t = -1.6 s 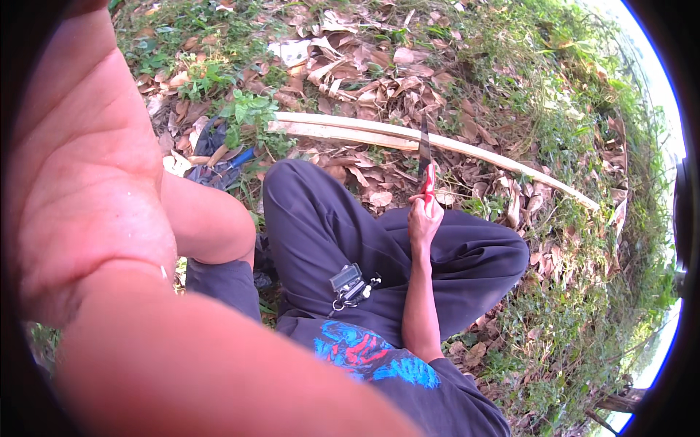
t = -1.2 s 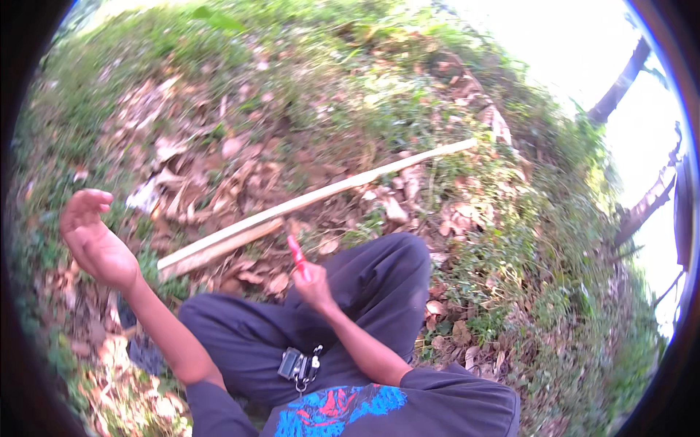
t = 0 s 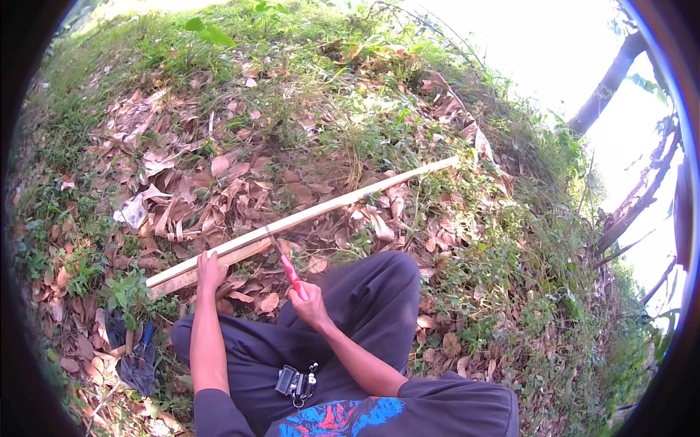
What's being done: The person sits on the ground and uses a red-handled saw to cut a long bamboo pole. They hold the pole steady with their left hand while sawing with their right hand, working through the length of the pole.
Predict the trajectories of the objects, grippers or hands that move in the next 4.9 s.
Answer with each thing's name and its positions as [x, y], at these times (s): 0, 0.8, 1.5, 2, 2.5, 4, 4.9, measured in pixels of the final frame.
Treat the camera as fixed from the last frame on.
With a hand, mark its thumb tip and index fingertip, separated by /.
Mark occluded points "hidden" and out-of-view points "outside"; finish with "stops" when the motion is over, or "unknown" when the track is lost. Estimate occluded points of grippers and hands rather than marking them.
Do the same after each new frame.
left hand: [225, 268]/[213, 252] [227, 268]/[214, 252] [226, 267]/[214, 252] [226, 267]/[214, 252] [226, 267]/[214, 252] [226, 268]/[214, 254] [235, 247]/[219, 246]

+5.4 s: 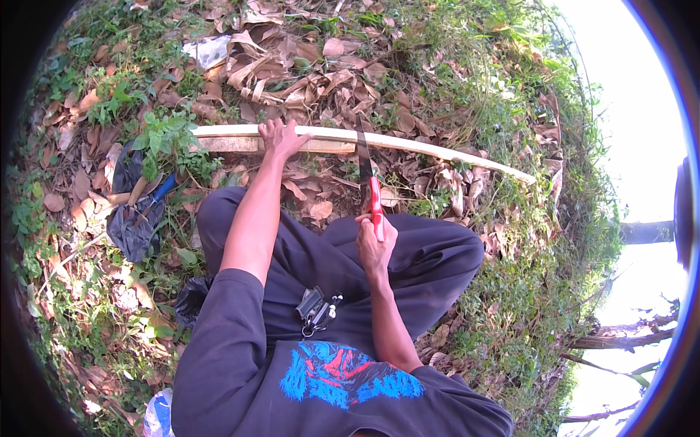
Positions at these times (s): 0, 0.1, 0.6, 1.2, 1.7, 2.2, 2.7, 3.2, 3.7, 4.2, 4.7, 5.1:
red-handled hand saw: [370, 179] [370, 180] [369, 180] [369, 187] [369, 188] [370, 187] [374, 179] [371, 168] [368, 167] [367, 164] [367, 191] [366, 189]
right hand: [365, 220]/[358, 221] [364, 220]/[357, 222] [361, 221]/[353, 222] [363, 229]/[355, 231] [363, 229]/[354, 232] [366, 232]/[358, 234] [370, 220]/[363, 223] [367, 210]/[358, 213] [361, 206]/[354, 207] [362, 200]/[353, 201] [357, 236]/[351, 237] [357, 235]/[350, 237]

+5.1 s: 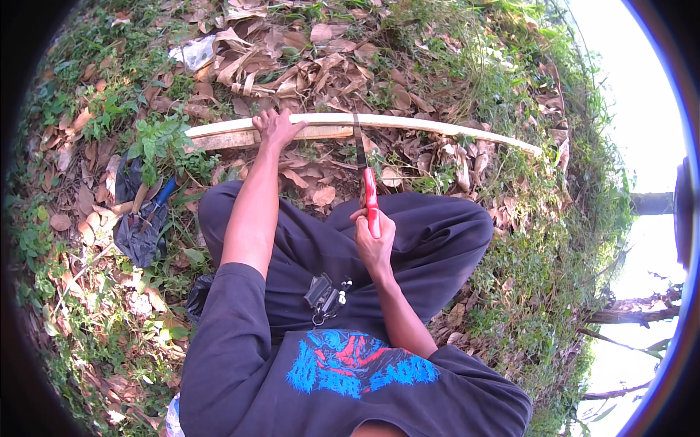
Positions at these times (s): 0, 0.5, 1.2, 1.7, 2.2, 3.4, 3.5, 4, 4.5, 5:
red-handled hand saw: [365, 170] [367, 176] [363, 166] [361, 166] [364, 146] [366, 169] [364, 170] [366, 169] [363, 160] [367, 147]
right hand: [360, 218]/[354, 220] [357, 219]/[352, 219] [352, 204]/[354, 214] [353, 207]/[352, 212] [358, 187]/[356, 191] [361, 215]/[353, 218] [359, 215]/[352, 218] [361, 211]/[355, 214] [357, 204]/[352, 206] [366, 184]/[358, 187]

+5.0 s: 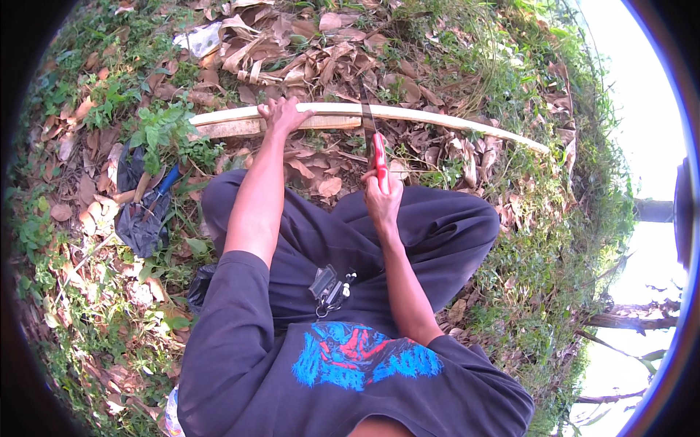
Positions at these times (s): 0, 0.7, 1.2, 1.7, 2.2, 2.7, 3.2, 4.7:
red-handled hand saw: [375, 139] [379, 170] [375, 166] [373, 158] [377, 153] [372, 146] [373, 139] [373, 149]
right hand: [373, 176]/[365, 179] [376, 216]/[368, 221] [371, 212]/[363, 216] [371, 204]/[363, 208] [374, 197]/[367, 201] [368, 188]/[362, 192] [370, 180]/[362, 184] [369, 192]/[364, 195]

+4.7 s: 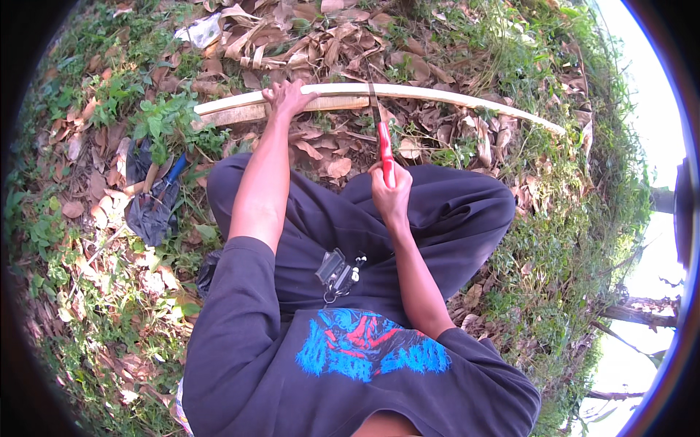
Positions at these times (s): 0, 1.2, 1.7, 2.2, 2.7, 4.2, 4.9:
red-handled hand saw: [381, 127] [382, 121] [376, 141] [387, 133] [384, 130] [385, 144] [379, 126]
right hand: [377, 171]/[373, 175] [377, 161]/[372, 164] [369, 190]/[362, 195] [388, 179]/[382, 183] [382, 178]/[376, 183] [385, 198]/[379, 204] [376, 168]/[374, 173]

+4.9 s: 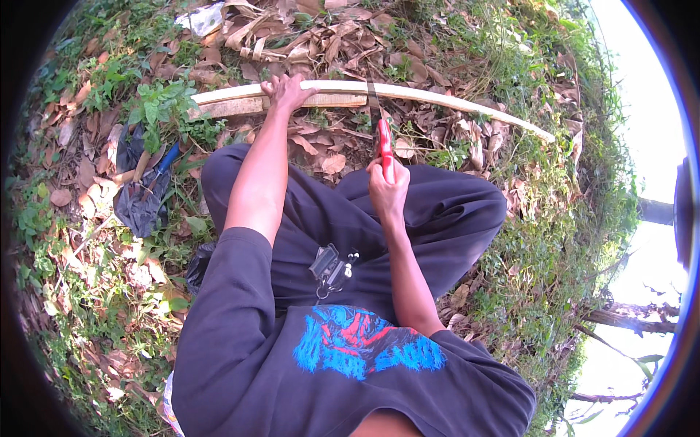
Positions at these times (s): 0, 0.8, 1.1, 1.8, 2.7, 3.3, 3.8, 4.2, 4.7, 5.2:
red-handled hand saw: [381, 125] [379, 142] [383, 122] [374, 116] [380, 147] stops
right hand: [374, 166]/[372, 170] [374, 189]/[366, 196] [375, 158]/[375, 163] [369, 155]/[365, 160] [373, 194]/[366, 198] stops

